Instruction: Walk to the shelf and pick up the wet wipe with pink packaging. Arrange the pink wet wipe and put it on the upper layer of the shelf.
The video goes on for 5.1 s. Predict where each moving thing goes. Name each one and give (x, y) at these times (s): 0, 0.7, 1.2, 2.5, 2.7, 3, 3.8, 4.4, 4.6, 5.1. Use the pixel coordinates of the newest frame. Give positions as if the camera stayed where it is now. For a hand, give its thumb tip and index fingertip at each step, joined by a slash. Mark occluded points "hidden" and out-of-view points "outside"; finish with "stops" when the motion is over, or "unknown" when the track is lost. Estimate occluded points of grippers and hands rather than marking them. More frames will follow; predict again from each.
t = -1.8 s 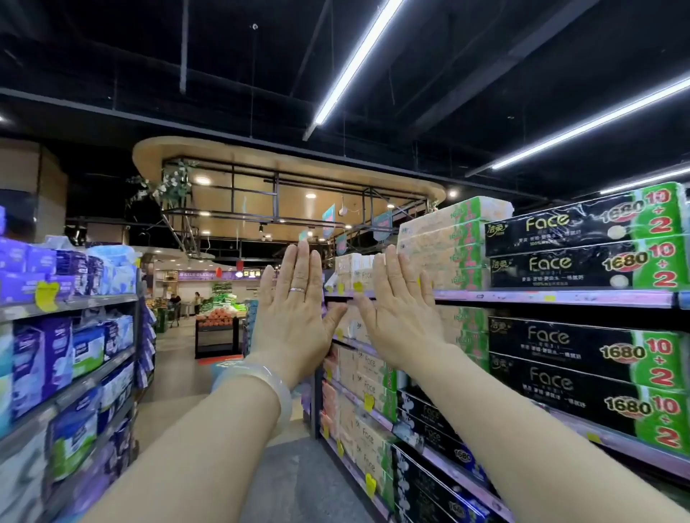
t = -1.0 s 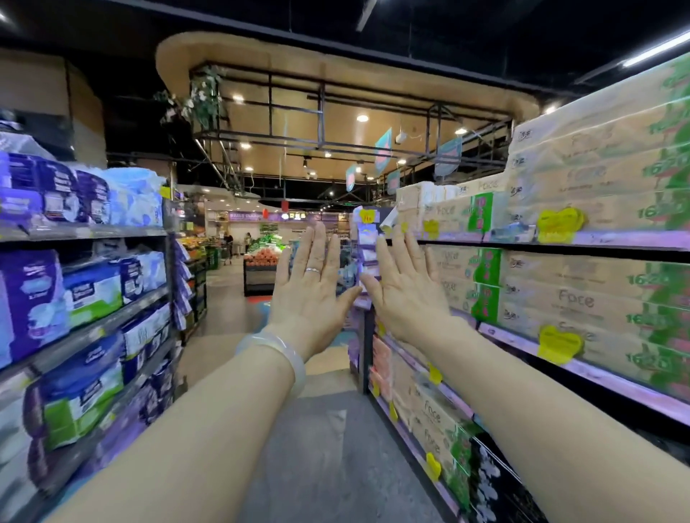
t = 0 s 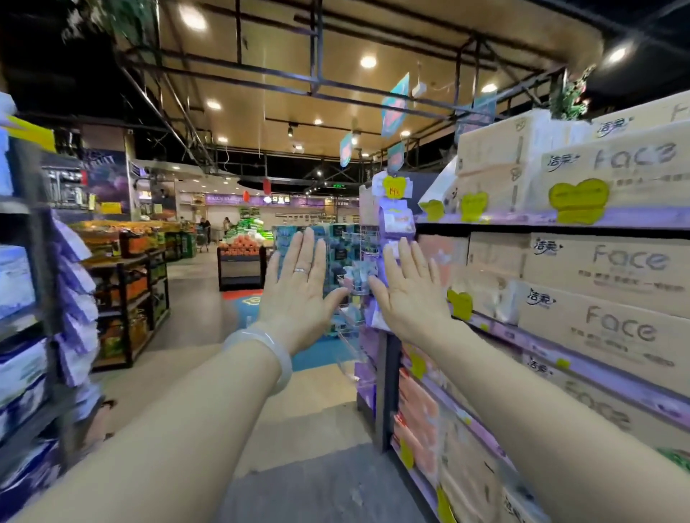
pink wet wipe pack: hidden hidden hidden (349, 281) (349, 281) (349, 281) (348, 281) (349, 281) (347, 277) (355, 264)
left hand: (345, 279)/(318, 231) (311, 257)/(303, 239) (324, 267)/(321, 256) (351, 267)/(355, 258) (353, 257)/(352, 250) (355, 261)/(360, 263) (352, 263)/(353, 263) stops
right hand: (372, 274)/(387, 240) (319, 260)/(327, 247) (329, 264)/(336, 256) (359, 261)/(361, 261) (358, 257)/(358, 257) (354, 264)/(354, 266) (348, 279)/(353, 278) (346, 281)/(353, 279) (347, 277)/(349, 275) (356, 262)/(357, 261)

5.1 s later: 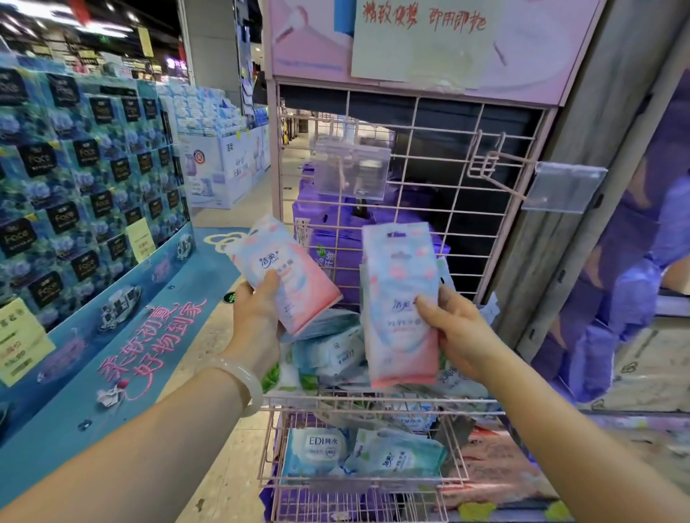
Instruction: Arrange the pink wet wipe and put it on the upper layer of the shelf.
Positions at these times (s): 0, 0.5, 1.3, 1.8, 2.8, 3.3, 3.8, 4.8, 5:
pink wet wipe packs: (286, 275) (350, 307) (338, 292) (243, 276) (267, 321) (304, 317) (260, 319) (292, 322) (315, 323)
pink wet wipe pack: (400, 304) (354, 314) (348, 313) hidden hidden hidden hidden hidden hidden
teal-green wet wipe packs: hidden hidden hidden (321, 327) (337, 286) (422, 281) (457, 262) (392, 334) (387, 334)
left hand: (275, 268)/(270, 270) (369, 296)/(356, 289) (373, 327)/(344, 279) (270, 292)/(250, 259) (285, 326)/(266, 302) (320, 320)/(312, 297) (277, 318)/(272, 296) (307, 322)/(302, 304) (333, 337)/(324, 303)
right hand: (414, 300)/(407, 290) (364, 280)/(364, 274) (356, 296)/(354, 284) (323, 320)/(325, 294) (337, 270)/(334, 268) (424, 266)/(421, 266) (463, 258)/(468, 261) (396, 343)/(410, 298) (375, 333)/(407, 288)

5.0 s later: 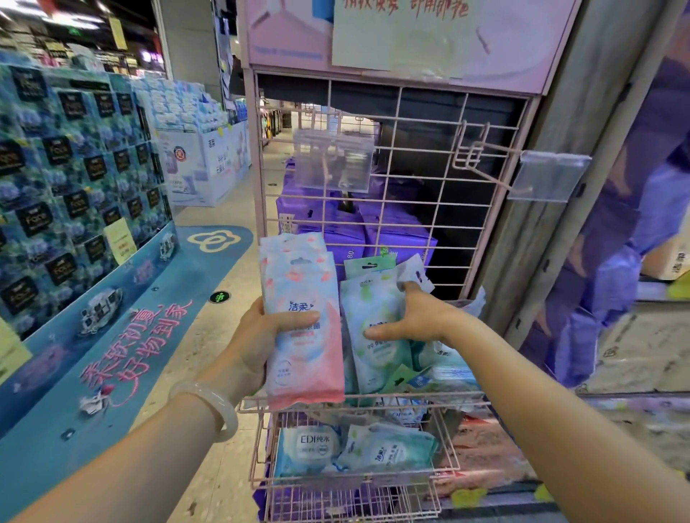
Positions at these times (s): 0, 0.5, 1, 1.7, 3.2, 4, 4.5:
pink wet wipe packs: (302, 321) (273, 335) (309, 336) (324, 301) (269, 313) (338, 320) (341, 318)
pink wet wipe pack: (461, 311) (461, 311) (461, 311) (461, 311) (461, 311) (470, 296) (502, 270)
teal-green wet wipe packs: (376, 329) (356, 325) (358, 296) (377, 262) (409, 305) stops
left hand: (321, 335)/(311, 300) (287, 341)/(296, 336) (315, 332)/(325, 322) (323, 313)/(340, 288) (283, 309)/(283, 294) (353, 319)/(346, 298) (356, 309)/(350, 300)
right hand: (364, 328)/(395, 282) (343, 322)/(356, 290) (346, 285)/(358, 273) (371, 272)/(393, 237) (467, 282)/(456, 273) (466, 279)/(478, 281) (525, 240)/(545, 248)

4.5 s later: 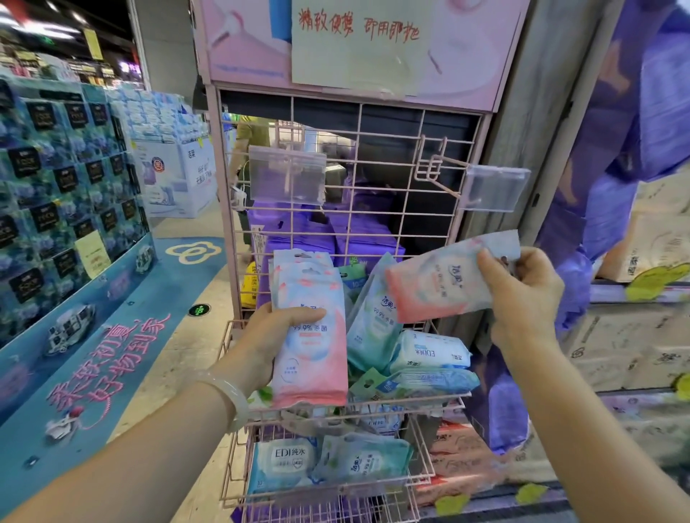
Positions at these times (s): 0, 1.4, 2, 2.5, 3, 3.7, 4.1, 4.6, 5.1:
pink wet wipe packs: (309, 328) (247, 301) (237, 323) (242, 303) (243, 315) (245, 309) (244, 310) (199, 303) (134, 321)
pink wet wipe pack: (453, 277) (250, 324) (243, 339) hidden hidden hidden hidden hidden hidden
teal-green wet wipe packs: (375, 318) (375, 318) (375, 318) (375, 329) (361, 334) (360, 354) (365, 351) (348, 286) (291, 316)
white leaf-print wet wipe pack: (312, 372) (312, 372) (312, 372) (312, 372) (312, 372) (312, 372) (312, 372) (321, 270) (242, 285)
left hand: (323, 318)/(319, 310) (270, 347)/(232, 279) (256, 379)/(245, 325) (257, 324)/(261, 299) (261, 330)/(266, 315) (260, 323)/(268, 309) (261, 325)/(267, 308) (215, 312)/(223, 297) (159, 328)/(172, 320)
right hand: (480, 248)/(497, 255) (257, 346)/(259, 282) (243, 372)/(237, 335) (368, 314)/(388, 283) (359, 336)/(369, 300) (355, 366)/(324, 301) (354, 365)/(321, 326) (348, 306)/(357, 267) (266, 299)/(277, 282)

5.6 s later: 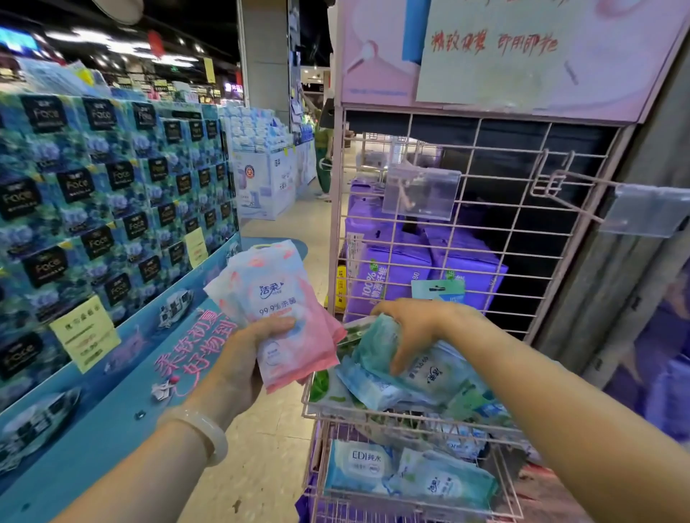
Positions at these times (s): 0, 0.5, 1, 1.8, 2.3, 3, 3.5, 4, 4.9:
pink wet wipe packs: (278, 314) (268, 323) (247, 329) outside outside outside outside (244, 520) (255, 414)
teal-green wet wipe packs: (408, 356) (383, 330) (410, 345) outside (367, 480) (363, 455) (368, 443) (365, 440) (377, 450)
white leaf-print wet wipe pack: (356, 329) (349, 320) (362, 249) outside hidden hidden (435, 444) (426, 451) (430, 462)
light blue wet wipe pack: (369, 383) (369, 383) (369, 383) (369, 383) (369, 383) (369, 383) (369, 383) (369, 383) (382, 372)
left hand: (300, 330)/(303, 314) (287, 335)/(295, 323) (271, 341)/(281, 331) outside outside outside outside outside (250, 441)/(271, 431)
right hand: (390, 374)/(369, 320) (398, 333)/(383, 310) (393, 320)/(391, 292) outside (365, 444)/(369, 444) (384, 427)/(410, 444) (389, 446)/(404, 449) (360, 440)/(391, 462) (412, 377)/(399, 344)

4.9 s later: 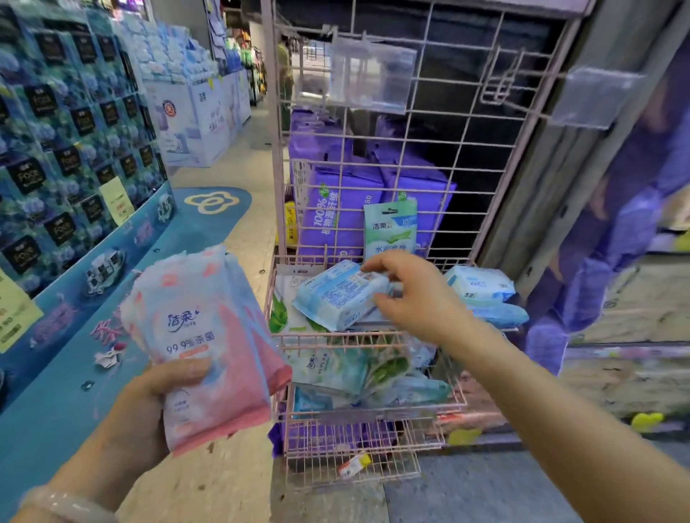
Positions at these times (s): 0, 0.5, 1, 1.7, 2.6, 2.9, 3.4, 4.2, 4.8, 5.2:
pink wet wipe packs: (208, 347) (221, 334) (256, 316) (320, 287) (271, 310) (212, 353) (198, 351) (328, 248) (380, 255) (372, 265)
pink wet wipe pack: hidden (364, 305) (364, 305) (364, 305) (351, 306) (360, 283) (346, 252) (382, 234) hidden hidden
light blue wet wipe pack: (341, 294) (304, 291) (310, 284) stops
green aloe wipe pack with hang tab: (390, 230) (390, 230) (390, 240) (452, 244) (458, 233) stops
left hand: (208, 374)/(229, 360) (226, 358)/(244, 337) (262, 344)/(279, 319) (331, 330)/(341, 302) (283, 343)/(296, 316) (225, 385)/(241, 358) (216, 378)/(232, 347) (334, 278)/(349, 257) (390, 291)/(373, 243) (393, 289)/(356, 228)
right hand: (370, 295)/(356, 265) (332, 285)/(282, 256) (404, 229)/(426, 225) (468, 241)/(482, 241) (371, 330)/(359, 300) (383, 311)/(362, 282) (337, 258)/(345, 220) (383, 237)/(385, 235) (388, 208)/(383, 215) (396, 191)/(361, 225)

